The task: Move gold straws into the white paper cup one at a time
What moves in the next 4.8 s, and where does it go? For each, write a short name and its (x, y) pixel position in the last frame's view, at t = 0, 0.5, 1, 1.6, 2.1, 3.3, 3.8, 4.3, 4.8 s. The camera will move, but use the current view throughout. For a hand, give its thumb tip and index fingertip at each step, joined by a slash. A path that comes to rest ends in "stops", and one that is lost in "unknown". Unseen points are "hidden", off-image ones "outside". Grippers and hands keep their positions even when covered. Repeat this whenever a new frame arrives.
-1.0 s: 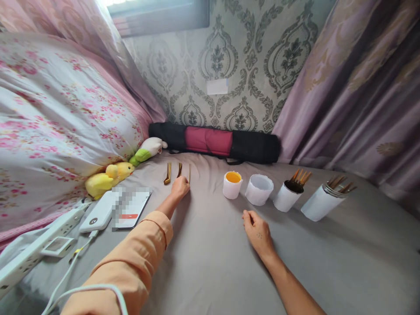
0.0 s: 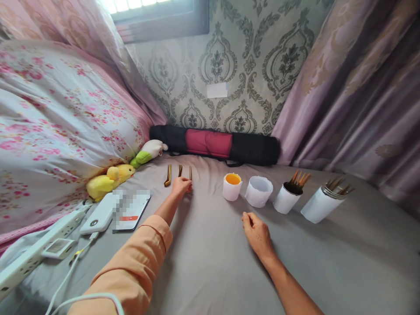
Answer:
gold straw with bent tip: (191, 175) (194, 180) (197, 185) (201, 191) (207, 196) (216, 193) (228, 195) (240, 201) (243, 211)
left hand: (193, 180)/(192, 180) (198, 187)/(198, 188) (203, 196)/(203, 193) (208, 202)/(209, 199) (214, 207)/(217, 205) (221, 219)/(226, 213) (225, 226)/(232, 222) (227, 231)/(234, 229) (229, 234)/(236, 232)

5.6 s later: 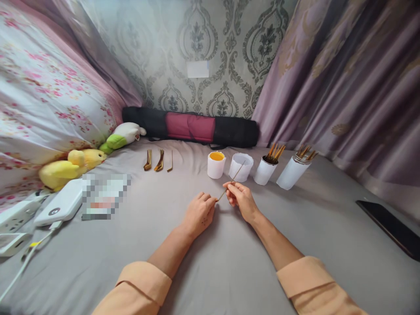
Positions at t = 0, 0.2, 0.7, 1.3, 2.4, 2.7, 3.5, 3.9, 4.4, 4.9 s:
gold straw with bent tip: (230, 183) (230, 184) (231, 185) (231, 185) (233, 185) (233, 184) (231, 187) (232, 187) (235, 189) (236, 190)
right hand: (229, 185)/(224, 186) (228, 186)/(224, 187) (228, 186)/(225, 187) (230, 185)/(227, 186) (231, 186)/(228, 187) (230, 185)/(227, 186) (245, 170)/(240, 174) (253, 163)/(248, 167) (258, 166)/(255, 172) (262, 170)/(260, 176)

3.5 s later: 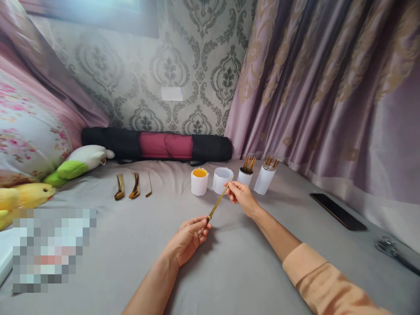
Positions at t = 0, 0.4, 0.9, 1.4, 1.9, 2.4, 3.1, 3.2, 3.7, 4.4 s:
gold straw with bent tip: (219, 201) (219, 200) (222, 202) (224, 203) (246, 184) (261, 170) (260, 161) (259, 160) (252, 162) (248, 163)
left hand: (208, 222)/(209, 218) (208, 221)/(209, 218) (208, 221)/(209, 218) (206, 219)/(208, 217) (202, 216)/(205, 214) stops
right hand: (229, 183)/(224, 186) (234, 175)/(230, 180) (238, 177)/(236, 183) (243, 181)/(241, 186) (267, 167)/(265, 172) (286, 154)/(284, 158) (280, 143)/(277, 146) (276, 143)/(273, 146) (258, 149)/(255, 152) (251, 152)/(249, 154)

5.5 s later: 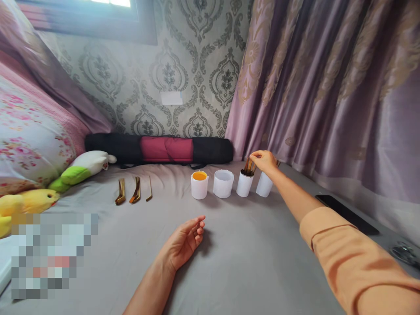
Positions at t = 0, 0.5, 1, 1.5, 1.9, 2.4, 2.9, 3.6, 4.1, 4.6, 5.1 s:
left hand: (200, 220)/(203, 218) (200, 220)/(203, 217) (200, 219)/(203, 217) (199, 219)/(202, 216) (199, 219)/(202, 217) (199, 219)/(201, 218) (199, 219)/(201, 218) (200, 218)/(202, 218) (180, 207)/(180, 206) (165, 202)/(163, 203) (149, 201)/(150, 198)
right hand: (252, 156)/(251, 156) (252, 155)/(251, 155) (255, 152)/(253, 152) (258, 152)/(254, 152) (253, 162)/(249, 165) (233, 181)/(231, 187) (221, 192)/(219, 199) (219, 200)/(217, 208) stops

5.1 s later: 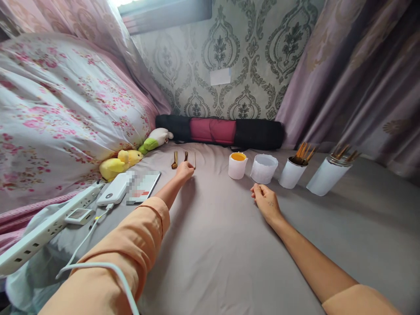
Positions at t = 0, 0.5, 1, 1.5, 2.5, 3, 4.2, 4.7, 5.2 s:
gold straw with bent tip: (195, 161) (195, 161) (195, 161) (195, 161) (197, 160) (199, 161) (211, 172) (222, 176) (225, 177)
left hand: (193, 171)/(194, 170) (193, 169)/(194, 167) (193, 169)/(194, 167) (193, 170)/(195, 171) (198, 164)/(196, 163) (202, 164)/(201, 165) (218, 183)/(218, 179) (233, 188)/(233, 185) (237, 190)/(237, 188)

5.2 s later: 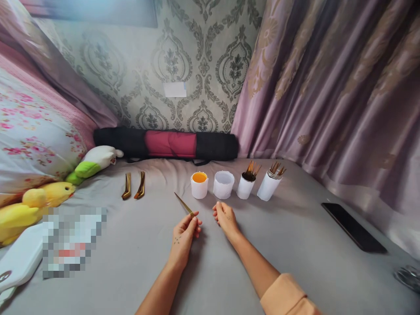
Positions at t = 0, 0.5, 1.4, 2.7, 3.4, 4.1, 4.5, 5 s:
gold straw with bent tip: (185, 206) (182, 196) (201, 192) (216, 204) (219, 202) (216, 207) stops
left hand: (198, 218)/(199, 212) (196, 219)/(197, 212) (194, 224)/(200, 215) (195, 225)/(200, 220) (198, 220)/(200, 218) (204, 224)/(207, 224) (206, 228)/(209, 227) (207, 229)/(209, 227)
right hand: (218, 202)/(214, 210) (217, 204)/(214, 211) (213, 206)/(209, 209) (211, 209)/(207, 208) (218, 204)/(213, 207) (217, 205)/(214, 211) (218, 206)/(214, 212) (223, 201)/(217, 206)

